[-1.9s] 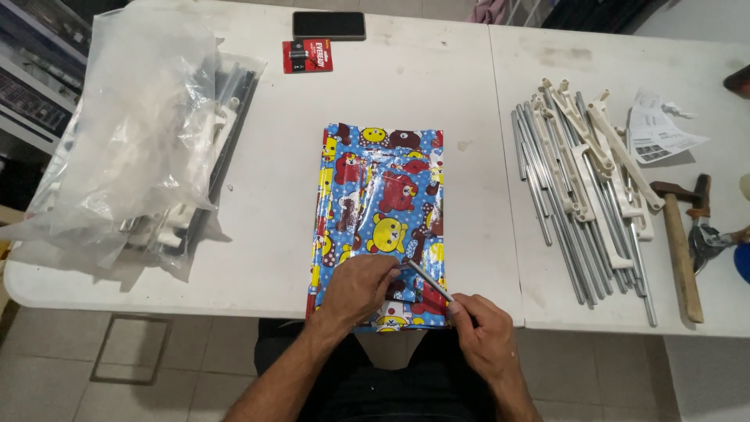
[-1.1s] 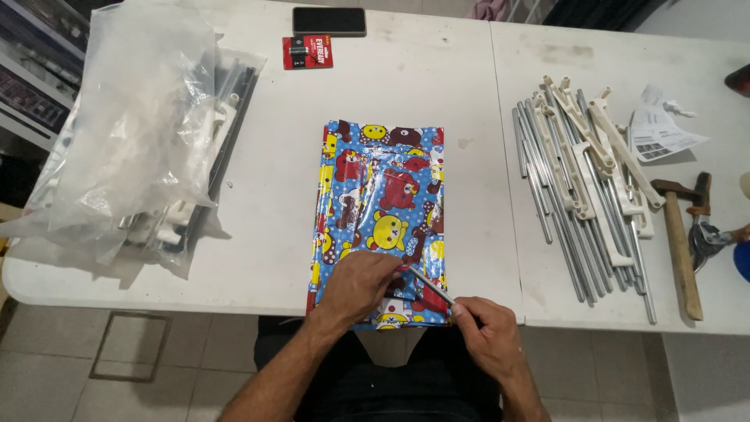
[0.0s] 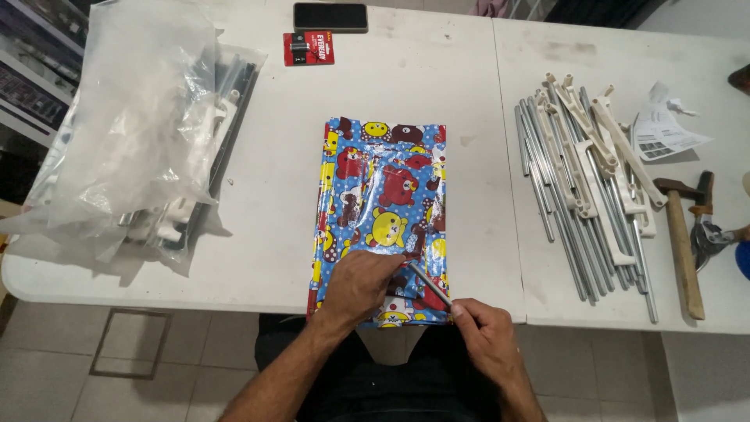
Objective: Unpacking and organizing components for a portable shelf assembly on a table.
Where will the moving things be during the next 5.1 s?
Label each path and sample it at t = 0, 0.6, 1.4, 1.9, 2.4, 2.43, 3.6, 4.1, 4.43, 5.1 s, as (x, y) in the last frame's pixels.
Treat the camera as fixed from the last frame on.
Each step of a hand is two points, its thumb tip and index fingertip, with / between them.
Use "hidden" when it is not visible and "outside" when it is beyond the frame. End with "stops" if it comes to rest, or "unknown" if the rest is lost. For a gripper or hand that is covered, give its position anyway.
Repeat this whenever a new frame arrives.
small cartoon-print fabric panel: (393, 223) (392, 224) (393, 224) (393, 224) (392, 229) (392, 228) (390, 233) (419, 244) (416, 258) (373, 230)
short metal rod: (434, 287) (434, 288) (434, 286) (434, 288) (433, 288) (433, 288) (444, 286) (441, 272) (382, 184) (331, 200)
short metal rod: (541, 206) (541, 206) (541, 206) (541, 206) (541, 206) (541, 206) (541, 206) (541, 206) (541, 206) (524, 205)
left hand: (402, 273)/(402, 261) (407, 278)/(398, 269) (406, 275)/(398, 268) (407, 274)/(399, 269) (404, 273)/(402, 263) (404, 273)/(403, 262) (412, 291)/(404, 284) (442, 286)/(438, 282) (394, 179)/(384, 181) (414, 289)/(443, 271)
right hand: (454, 308)/(444, 306) (453, 309)/(444, 305) (453, 308)/(444, 305) (452, 311)/(443, 307) (446, 317)/(449, 302) (445, 317)/(449, 302) (458, 301)/(458, 282) (446, 278)/(436, 243) (459, 283)/(458, 255) (533, 236)/(538, 225)

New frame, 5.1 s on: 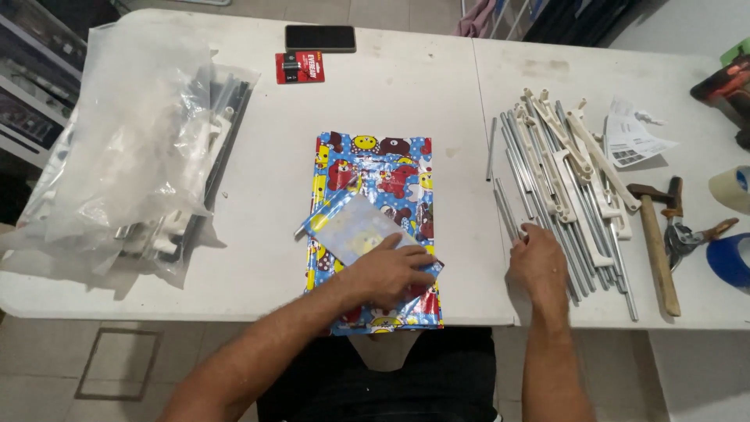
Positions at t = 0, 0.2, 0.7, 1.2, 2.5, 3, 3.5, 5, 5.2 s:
small cartoon-print fabric panel: (366, 238) (347, 261) (371, 282) (373, 282) (371, 285) (372, 284) (373, 283) (396, 278) (407, 269)
short metal rod: (325, 210) (294, 263) (324, 312) (327, 312) (326, 312) (327, 312) (328, 312) (359, 325) (378, 324)
short metal rod: (509, 211) (491, 224) (465, 244) (464, 264) (453, 265) (456, 261) (458, 248) (427, 223) (433, 211)
left hand: (407, 294)/(434, 276) (427, 278)/(422, 244) (422, 237)/(424, 224) (423, 238)/(433, 232) (420, 239)/(434, 231) (423, 239)/(433, 233) (425, 236)/(431, 235) (409, 222)/(419, 202) (340, 232)/(343, 210)
right hand: (519, 240)/(523, 230) (499, 258)/(497, 250) (477, 278)/(472, 272) (482, 296)/(481, 287) (474, 297)/(469, 288) (480, 285)/(478, 276) (499, 263)/(491, 258) (452, 241)/(453, 217) (461, 222)/(452, 210)

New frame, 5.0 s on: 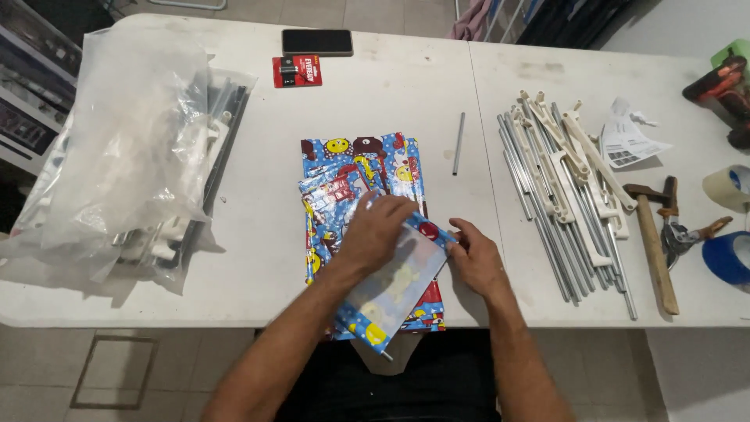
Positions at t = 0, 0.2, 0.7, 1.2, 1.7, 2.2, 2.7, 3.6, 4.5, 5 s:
small cartoon-print fabric panel: (396, 281) (407, 272) (370, 112) (430, 80) (435, 70) stops
small cartoon-print fabric panel: (337, 211) (337, 211) (337, 211) (337, 211) (337, 211) (368, 228) (368, 239) (390, 279) (409, 280) (409, 288)
short metal rod: (360, 329) (378, 328) (349, 150) (382, 92) (388, 68) stops
short metal rod: (427, 226) (432, 214) (400, 73) (472, 60) (480, 71) stops
short metal rod: (458, 143) (458, 143) (458, 143) (458, 143) (462, 139) (454, 208) (463, 236) (426, 255) (432, 265) (444, 263)
left hand: (408, 226)/(419, 205) (340, 236)/(342, 214) (347, 250)/(351, 234) (351, 248)/(352, 234) (344, 258)/(351, 233) (355, 258)/(345, 251) (396, 265)/(399, 261) (401, 263)/(412, 242) (401, 270)/(409, 247) (407, 264)/(412, 259)
right hand: (452, 244)/(452, 220) (460, 225)/(451, 213) (417, 97)/(412, 92) (483, 81)/(484, 73) (455, 121)/(477, 129) (462, 232)/(457, 227) (466, 260)/(463, 247) (428, 271)/(417, 263) (445, 280)/(447, 267) (460, 270)/(464, 252)

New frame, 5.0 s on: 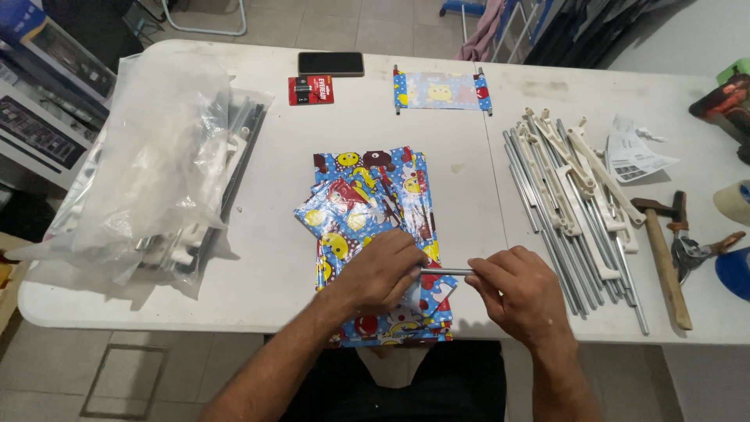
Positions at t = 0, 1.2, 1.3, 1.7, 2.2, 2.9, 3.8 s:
short metal rod: (451, 272) (460, 269) (460, 269) (470, 272) (449, 272) (455, 266) (460, 263)
left hand: (415, 272)/(420, 267) (417, 256)/(444, 239) (416, 257)/(443, 238) (414, 269)/(436, 231) (400, 256)/(418, 241) (404, 254)/(430, 225) (410, 258)/(441, 237)
right hand: (467, 279)/(471, 262) (481, 261)/(480, 263) (481, 261)/(479, 262) (463, 287)/(461, 268) (468, 271)/(464, 273) (472, 255)/(471, 266) (474, 258)/(476, 255)

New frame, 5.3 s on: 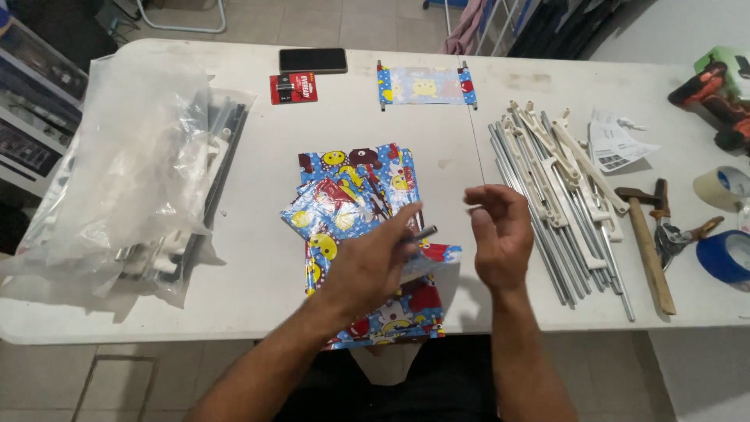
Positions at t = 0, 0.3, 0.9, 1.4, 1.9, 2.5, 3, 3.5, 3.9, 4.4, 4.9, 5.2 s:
small cartoon-print fabric panel: (416, 258) (369, 260) (349, 231) (343, 233) (344, 235) (355, 245) (368, 241) (404, 146) (379, 38) (426, 87) stops
short metal rod: (416, 238) (376, 172) (368, 188) (349, 183) (352, 181) (363, 194) (348, 215) (367, 198) (342, 57) (385, 85) stops
short metal rod: hidden (513, 193) (489, 204) (409, 299) (400, 311) (396, 293) (412, 254) (439, 112) (415, 6) (467, 85) stops
short metal rod: hidden hidden (505, 169) (505, 169) (505, 169) (505, 169) (505, 169) (505, 169) (505, 169) (505, 169) (505, 169) (512, 183)
left hand: (413, 245)/(420, 207) (376, 185)/(396, 169) (340, 299)/(351, 276) (349, 290)/(347, 289) (352, 291)/(348, 288) (368, 308)/(373, 293) (407, 256)/(405, 239) (400, 280)/(395, 268) (402, 282)/(399, 270) (408, 293)/(399, 265) (391, 276)/(390, 265) (389, 270)/(381, 271)
right hand: (483, 213)/(486, 189) (503, 223)/(512, 217) (504, 233)/(507, 221) (434, 320)/(430, 310) (428, 326)/(423, 316) (404, 291)/(398, 287) (421, 266)/(422, 251) (417, 122)/(425, 117) (402, 22)/(406, 4) (478, 74)/(499, 57) (504, 226)/(505, 215) (513, 217)/(515, 208)

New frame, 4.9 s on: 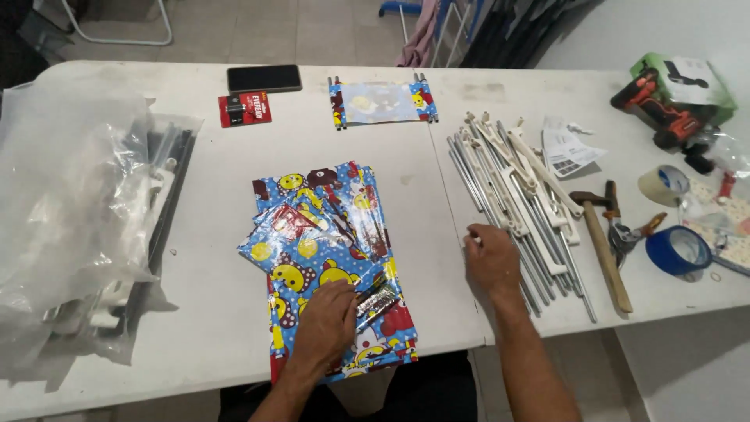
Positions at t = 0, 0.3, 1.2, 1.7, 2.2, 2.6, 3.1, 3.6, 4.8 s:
small cartoon-print fabric panel: (322, 287) (324, 277) (308, 327) (314, 331) (310, 332) (307, 340) (332, 322) (337, 279) (332, 269)
short metal rod: (465, 182) (473, 197) (423, 229) (386, 269) (372, 261) (367, 259) (371, 251) (337, 201) (326, 215)
short metal rod: (474, 292) (474, 292) (474, 292) (474, 292) (474, 292) (474, 292) (474, 292) hidden (400, 342)
left hand: (359, 304)/(358, 291) (356, 299)/(348, 300) (319, 262)/(327, 249) (334, 263)/(339, 264) (331, 257)/(339, 263) (336, 259)/(342, 260) (359, 250)/(357, 257) (358, 226)/(366, 203) (362, 338)/(357, 317)
right hand: (468, 240)/(469, 229) (476, 231)/(478, 221) (442, 252)/(435, 267) (413, 275)/(405, 271) (401, 258)/(389, 258) (399, 262)/(388, 260) (388, 241)/(384, 220) (451, 256)/(463, 234) (426, 362)/(419, 353)

